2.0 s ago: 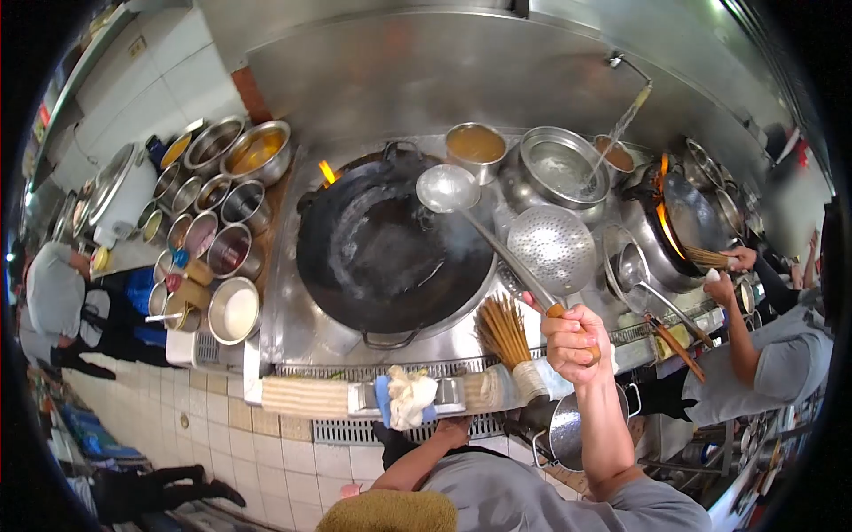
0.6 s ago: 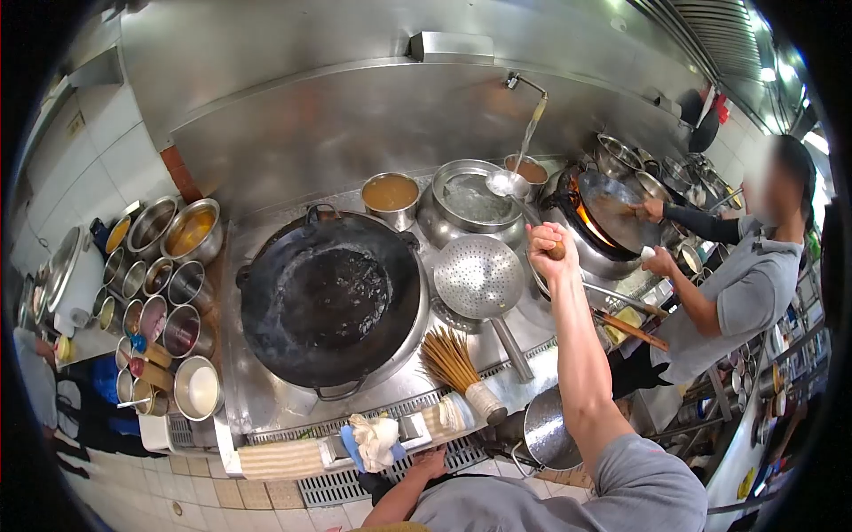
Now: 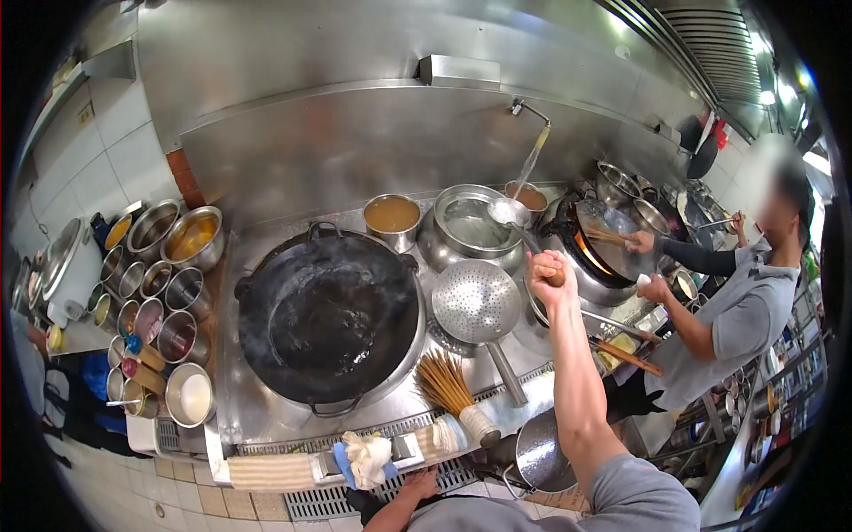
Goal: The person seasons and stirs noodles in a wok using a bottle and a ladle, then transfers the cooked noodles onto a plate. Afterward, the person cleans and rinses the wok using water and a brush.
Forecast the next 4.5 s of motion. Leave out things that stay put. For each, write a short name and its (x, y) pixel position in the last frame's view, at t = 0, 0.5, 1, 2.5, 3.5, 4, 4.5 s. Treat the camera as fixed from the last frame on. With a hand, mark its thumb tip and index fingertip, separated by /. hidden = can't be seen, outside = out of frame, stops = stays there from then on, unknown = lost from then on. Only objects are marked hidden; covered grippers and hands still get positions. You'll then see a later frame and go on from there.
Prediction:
long steel ladle with wooden grip: (522, 231) (523, 235) (523, 236) (538, 250) (416, 328) (440, 293) (534, 247)
left hand: (442, 490)/(436, 463) (440, 490)/(434, 462) (440, 489)/(435, 460) (358, 527)/(348, 524) outside/(349, 528) outside outside
right hand: (548, 249)/(530, 247) (550, 252)/(530, 250) (549, 253)/(528, 250) (554, 265)/(550, 266) (489, 372)/(463, 370) (488, 373)/(479, 361) (547, 253)/(554, 261)

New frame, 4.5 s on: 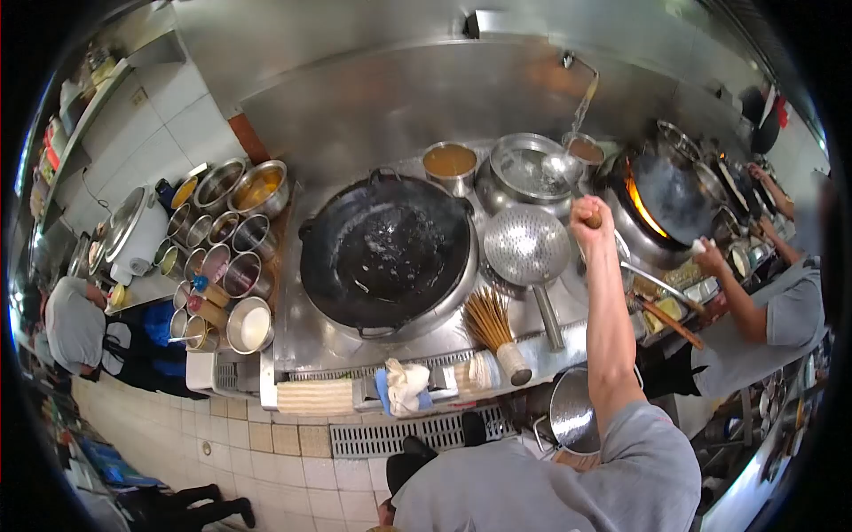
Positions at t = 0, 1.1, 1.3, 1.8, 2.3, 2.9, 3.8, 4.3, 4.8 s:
long steel ladle with wooden grip: (575, 190) (580, 171) (589, 153) (603, 119) (602, 126) (600, 138) (504, 203) (450, 239) (514, 152)
right hand: (588, 197)/(594, 205) (599, 178)/(606, 186) (610, 149)/(618, 156) (628, 108)/(635, 113) (630, 115)/(625, 114) (630, 131)/(633, 131) (566, 233)/(541, 229) (501, 301)/(487, 288) (543, 231)/(540, 211)

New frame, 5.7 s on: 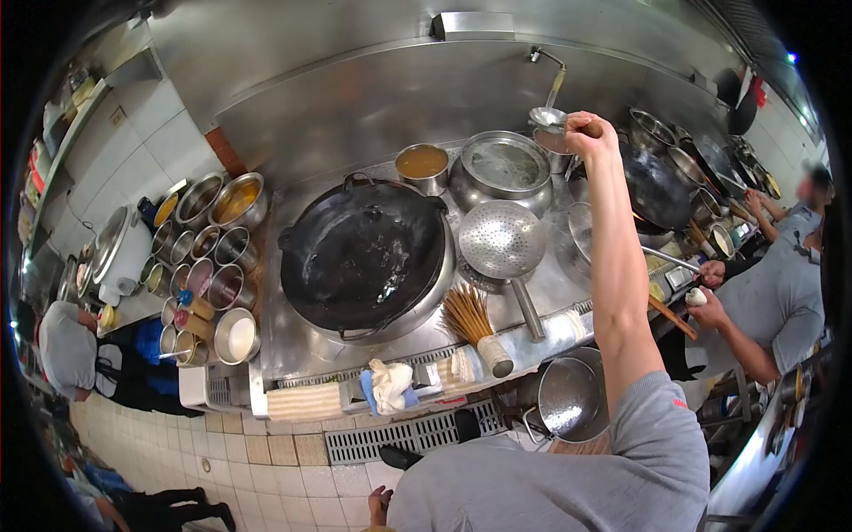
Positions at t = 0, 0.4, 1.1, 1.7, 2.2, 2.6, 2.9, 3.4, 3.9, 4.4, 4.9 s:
long steel ladle with wooden grip: (560, 122) (561, 113) (566, 97) (563, 95) (562, 101) (561, 105) (560, 103) (561, 102) (562, 103) (560, 106) (531, 126)
right hand: (586, 112)/(592, 116) (586, 101)/(592, 104) (594, 78)/(600, 78) (592, 74)/(596, 72) (593, 76)/(580, 86) (593, 81)/(594, 83) (594, 80)/(576, 92) (597, 78)/(578, 92) (595, 79)/(583, 89) (595, 80)/(576, 96) (573, 134)/(560, 136)

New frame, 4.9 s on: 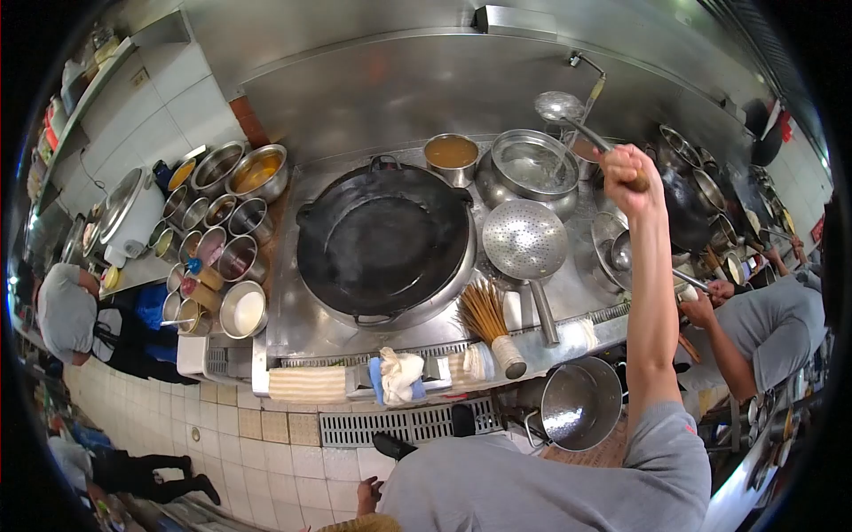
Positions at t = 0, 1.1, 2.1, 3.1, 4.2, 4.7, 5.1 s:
long steel ladle with wooden grip: (586, 133) (411, 259) hidden (354, 361) (269, 273) (204, 297) (201, 298)
left hand: (381, 484)/(378, 479) (413, 529)/(411, 524) outside outside (291, 511)/(290, 509) (245, 465)/(245, 464) (234, 450)/(236, 450)
right hand: (619, 146)/(607, 146) (483, 327)/(468, 298) outside/(348, 523) (368, 436)/(367, 409) (301, 350)/(307, 325) (220, 350)/(230, 333) (211, 346)/(220, 336)

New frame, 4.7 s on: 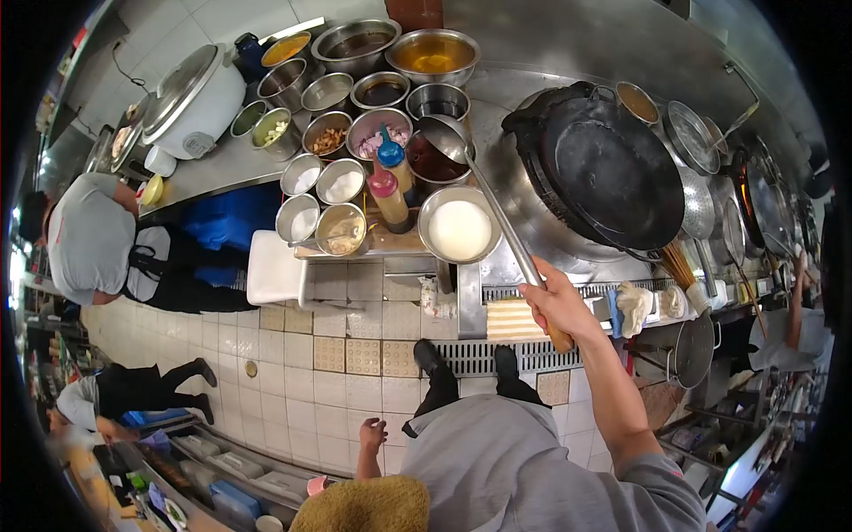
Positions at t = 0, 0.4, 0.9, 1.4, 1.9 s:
long steel ladle with wooden grip: (494, 206) (474, 207) (546, 210) (646, 227) (592, 170)
left hand: (384, 422)/(379, 419) (366, 405)/(363, 402) (382, 409)/(379, 407) (393, 400)/(388, 396) (387, 402)/(383, 399)
right hand: (522, 289)/(519, 262) (501, 284)/(497, 266) (582, 294)/(561, 279) (630, 306)/(632, 286) (590, 271)/(591, 239)

